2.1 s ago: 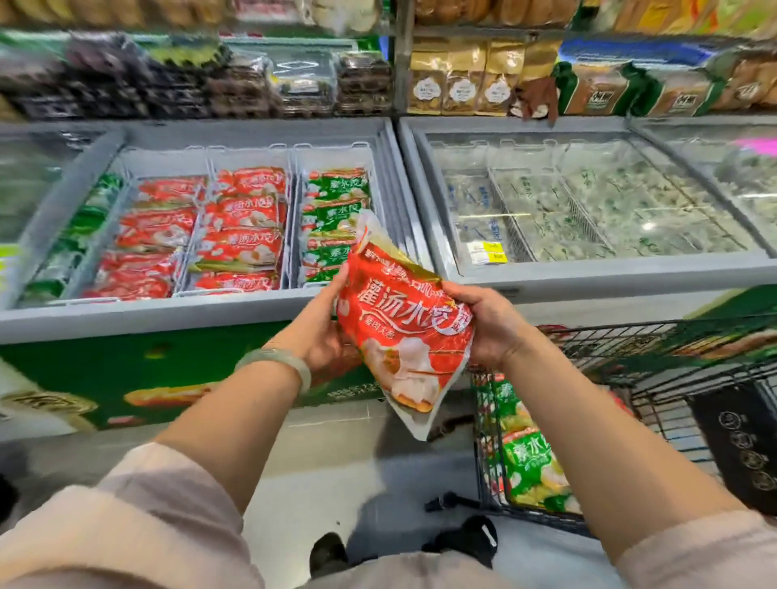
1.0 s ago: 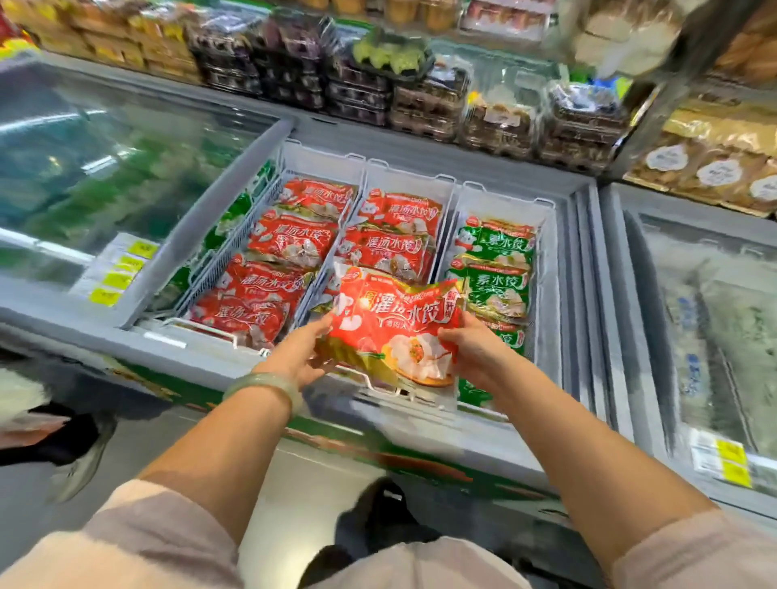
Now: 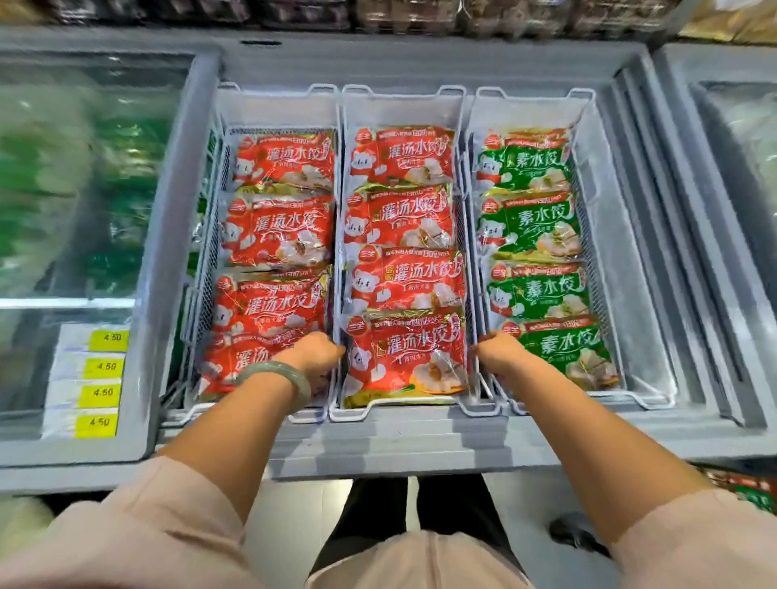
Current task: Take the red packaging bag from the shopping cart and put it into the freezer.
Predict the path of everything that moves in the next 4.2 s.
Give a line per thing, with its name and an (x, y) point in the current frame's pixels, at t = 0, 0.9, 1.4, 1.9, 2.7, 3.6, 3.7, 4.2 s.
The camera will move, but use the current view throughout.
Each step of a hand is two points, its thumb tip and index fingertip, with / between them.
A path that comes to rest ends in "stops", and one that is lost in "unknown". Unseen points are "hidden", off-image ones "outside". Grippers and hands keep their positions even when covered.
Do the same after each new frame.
left hand: (344, 345)/(339, 358) (723, 407)/(736, 434) outside outside outside outside outside outside
right hand: (477, 351)/(476, 354) outside outside outside outside outside outside outside

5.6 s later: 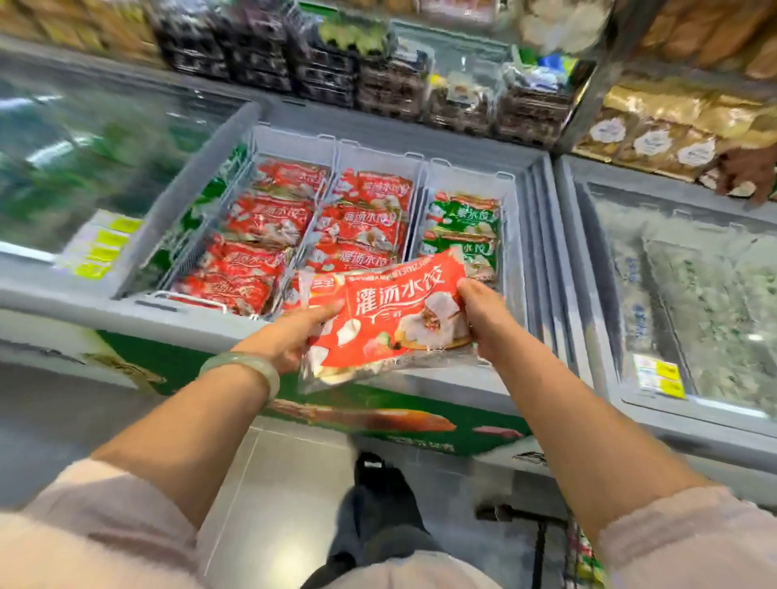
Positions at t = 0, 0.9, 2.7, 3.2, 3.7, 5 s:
red dumpling bag with clear edges: (388, 316) (276, 239) (297, 177) stops
left hand: (343, 301)/(349, 307) (211, 211)/(216, 203) (257, 159)/(263, 168) (289, 186)/(287, 180) (455, 292)/(454, 291) unknown
right hand: (450, 281)/(433, 291) (318, 215)/(322, 222) (311, 187)/(309, 193) (335, 253)/(329, 248) (496, 420)/(488, 422) outside

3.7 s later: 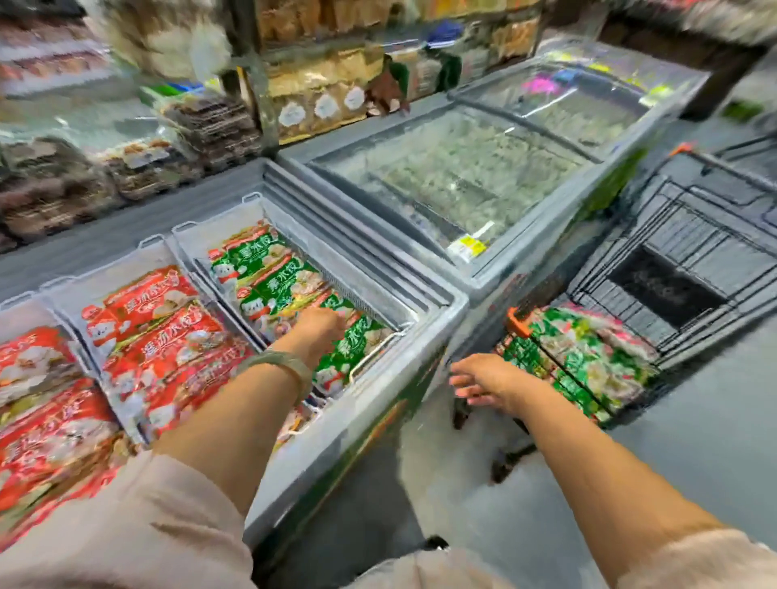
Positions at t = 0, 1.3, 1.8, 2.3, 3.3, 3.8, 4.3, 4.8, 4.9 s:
red dumpling bag with gold trim: hidden (622, 334) (622, 334) (618, 338) (614, 292) (631, 277) (531, 371) (368, 471) (333, 481)
right hand: (453, 365)/(452, 371) (678, 326)/(669, 332) (665, 329)/(668, 325) (626, 338)/(627, 344) (657, 291)/(653, 303) (690, 234)/(659, 256) (619, 313)/(571, 331) (443, 454)/(405, 465) (383, 433)/(342, 463)

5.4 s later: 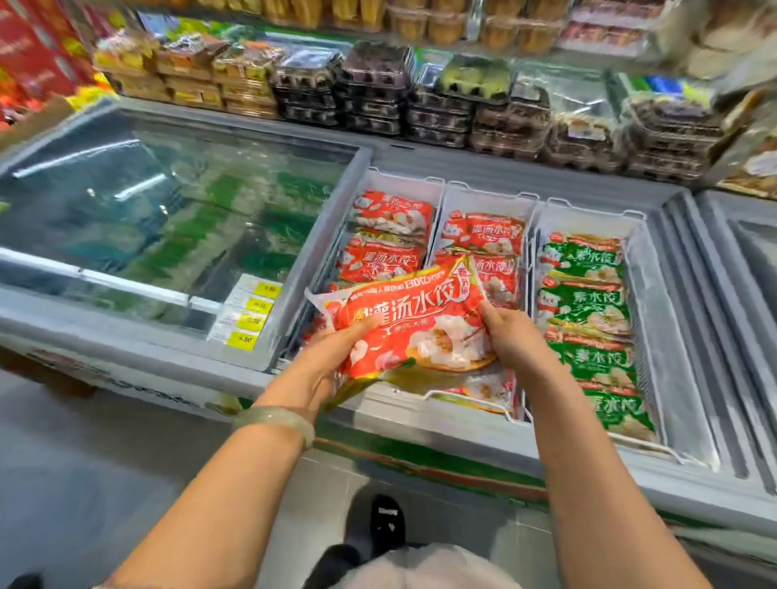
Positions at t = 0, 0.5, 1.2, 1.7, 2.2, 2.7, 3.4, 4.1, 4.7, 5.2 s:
red dumpling bag with gold trim: (410, 325) (368, 293) (396, 264) (383, 256) stops
left hand: (386, 321)/(378, 323) (336, 277)/(344, 273) (359, 233)/(360, 246) (356, 235)/(352, 235) (354, 215)/(363, 221) (339, 178)/(346, 180) (725, 463)/(709, 469) outside outside outside
right hand: (479, 299)/(466, 323) (416, 284)/(407, 297) (430, 257)/(429, 266) (416, 258)/(410, 257) (433, 240)/(427, 236) (521, 297)/(521, 280) outside outside outside outside

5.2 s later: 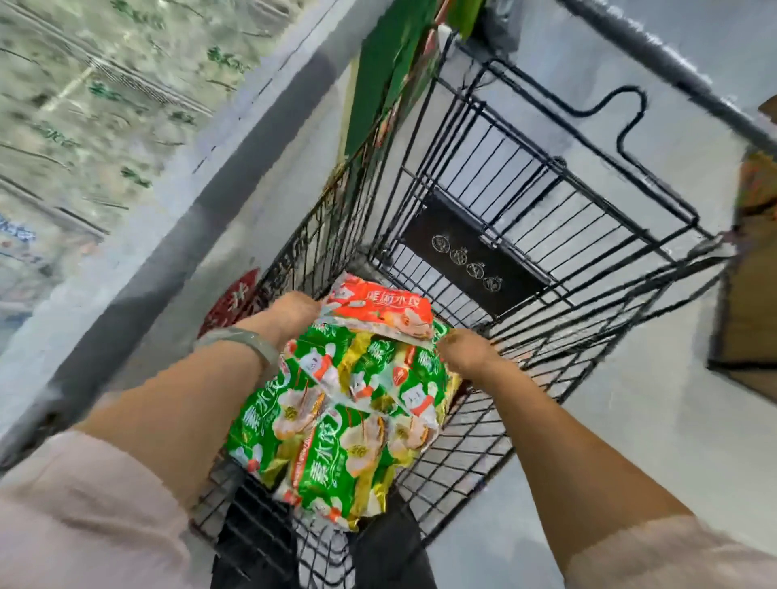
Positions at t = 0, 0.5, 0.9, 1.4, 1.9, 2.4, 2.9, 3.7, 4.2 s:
red dumpling bag with clear edges: (381, 306) (379, 308) (379, 305) (375, 328) (315, 423) outside hidden hidden hidden
left hand: (316, 307)/(324, 324) (337, 318)/(327, 316) (339, 318)/(323, 308) (314, 330)/(318, 345) (257, 432)/(280, 429) outside unknown
right hand: (442, 345)/(438, 360) (423, 315)/(445, 318) (397, 313)/(402, 319) (403, 310)/(404, 318) (357, 417)/(349, 401) outside outside unknown

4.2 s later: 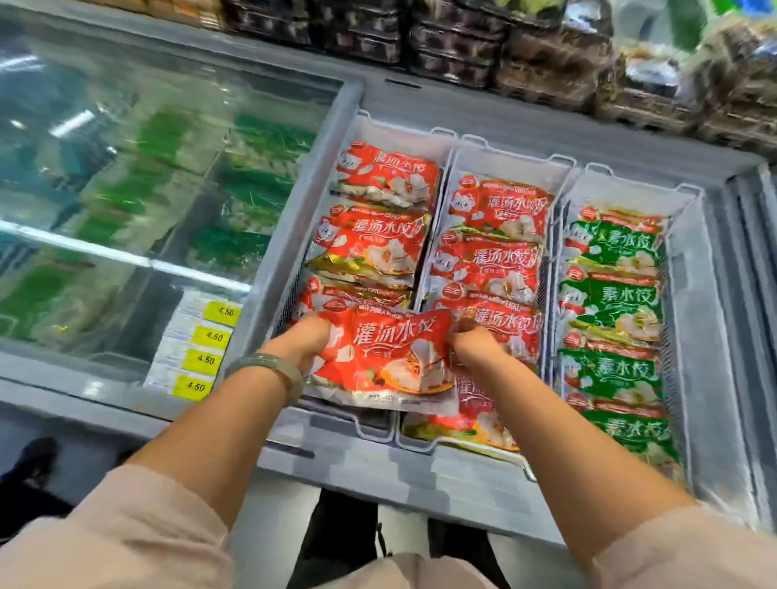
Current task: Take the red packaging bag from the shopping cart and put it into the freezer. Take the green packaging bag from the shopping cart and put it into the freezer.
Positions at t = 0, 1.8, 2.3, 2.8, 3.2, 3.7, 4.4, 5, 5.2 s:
red dumpling bag with clear edges: (384, 355) (402, 378) hidden hidden hidden hidden hidden hidden hidden
right hand: (451, 340)/(445, 339) outside outside outside outside outside outside outside outside

